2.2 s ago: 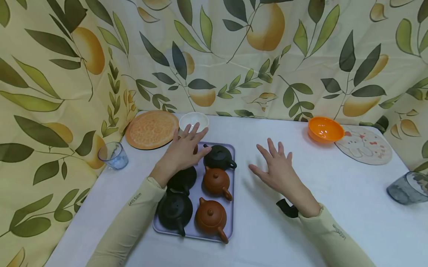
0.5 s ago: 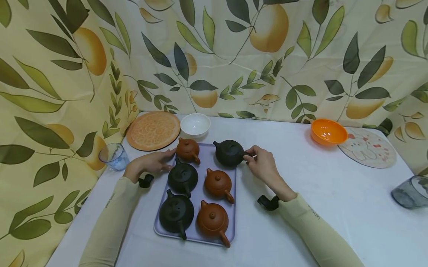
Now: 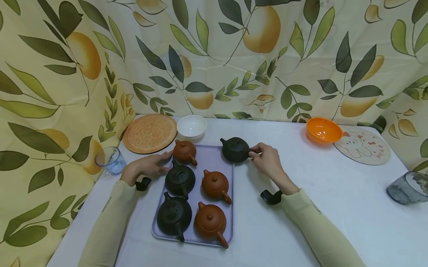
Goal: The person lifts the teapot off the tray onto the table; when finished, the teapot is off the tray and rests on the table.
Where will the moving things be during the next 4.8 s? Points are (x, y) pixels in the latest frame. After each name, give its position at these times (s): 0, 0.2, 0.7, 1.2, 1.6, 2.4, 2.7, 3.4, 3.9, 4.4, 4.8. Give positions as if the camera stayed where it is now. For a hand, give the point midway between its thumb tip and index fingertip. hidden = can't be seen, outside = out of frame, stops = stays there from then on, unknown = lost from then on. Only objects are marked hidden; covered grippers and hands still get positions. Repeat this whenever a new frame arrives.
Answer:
small black teapot: (235, 150) (244, 145) (267, 139) (284, 134) stops
brown clay teapot: (215, 185) (215, 185) (215, 185) (215, 185) (215, 185) (215, 185) (215, 185) (216, 183) (223, 179) (231, 169) (242, 161)
right hand: (258, 152) (266, 148) (288, 144) (302, 142) (303, 140) (291, 143) (248, 182) (236, 190) (246, 183) (255, 174) (265, 167)

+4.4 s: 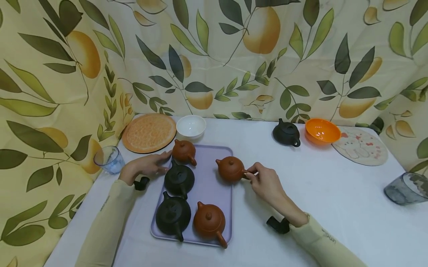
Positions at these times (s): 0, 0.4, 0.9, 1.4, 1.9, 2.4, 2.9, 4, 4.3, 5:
brown clay teapot: (231, 169) (241, 161) (261, 160) (289, 161) (294, 163) stops
brown clay teapot: (209, 221) (209, 221) (209, 221) (209, 221) (209, 221) (209, 221) (209, 219) (223, 189) (235, 167) (251, 138)
right hand: (255, 174) (265, 167) (284, 168) (311, 173) (318, 173) (274, 189) (228, 234) (247, 192) (256, 173) (262, 150)

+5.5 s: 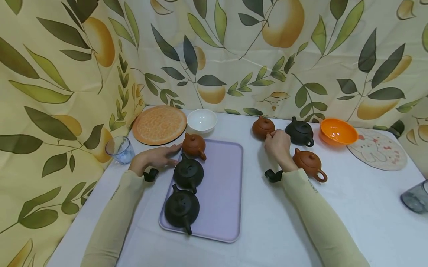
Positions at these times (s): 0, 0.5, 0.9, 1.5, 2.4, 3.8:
round black teapot: (182, 208) (182, 208) (182, 208) (182, 208) (179, 211) (230, 208)
right hand: (275, 138) (274, 135) (271, 140) (221, 191) (202, 221) (258, 210)

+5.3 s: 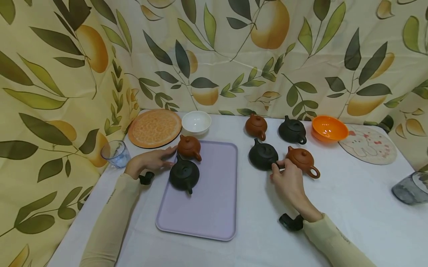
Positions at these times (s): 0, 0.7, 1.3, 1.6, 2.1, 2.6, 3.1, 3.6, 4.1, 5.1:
wide black teapot: (184, 175) (184, 175) (184, 175) (184, 174) (186, 176) (192, 180) (196, 181) (208, 182) (207, 182) (236, 184)
right hand: (282, 164) (277, 161) (218, 182) (201, 191) (204, 190) (216, 186) (219, 186) (232, 186) (228, 182) (259, 187)

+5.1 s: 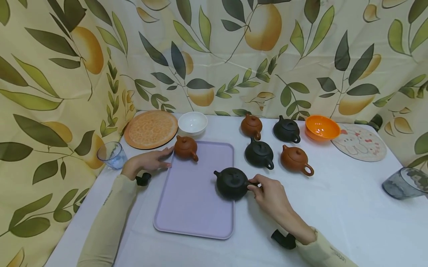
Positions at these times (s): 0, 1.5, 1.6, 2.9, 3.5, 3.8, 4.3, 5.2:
wide black teapot: (232, 183) (305, 196) (309, 198) stops
small brown clay teapot: (185, 148) (185, 148) (185, 148) (185, 148) (185, 148) (185, 148) (190, 153) (215, 166)
right hand: (255, 186) (330, 209) (333, 211) (243, 174) (202, 159) (198, 155) (209, 157) (236, 169)

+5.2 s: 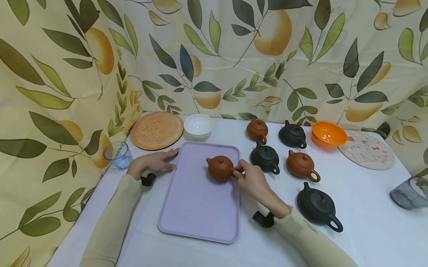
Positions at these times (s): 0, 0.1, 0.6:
small brown clay teapot: (220, 168) (224, 170) (240, 177)
right hand: (242, 172) (245, 175) (263, 184)

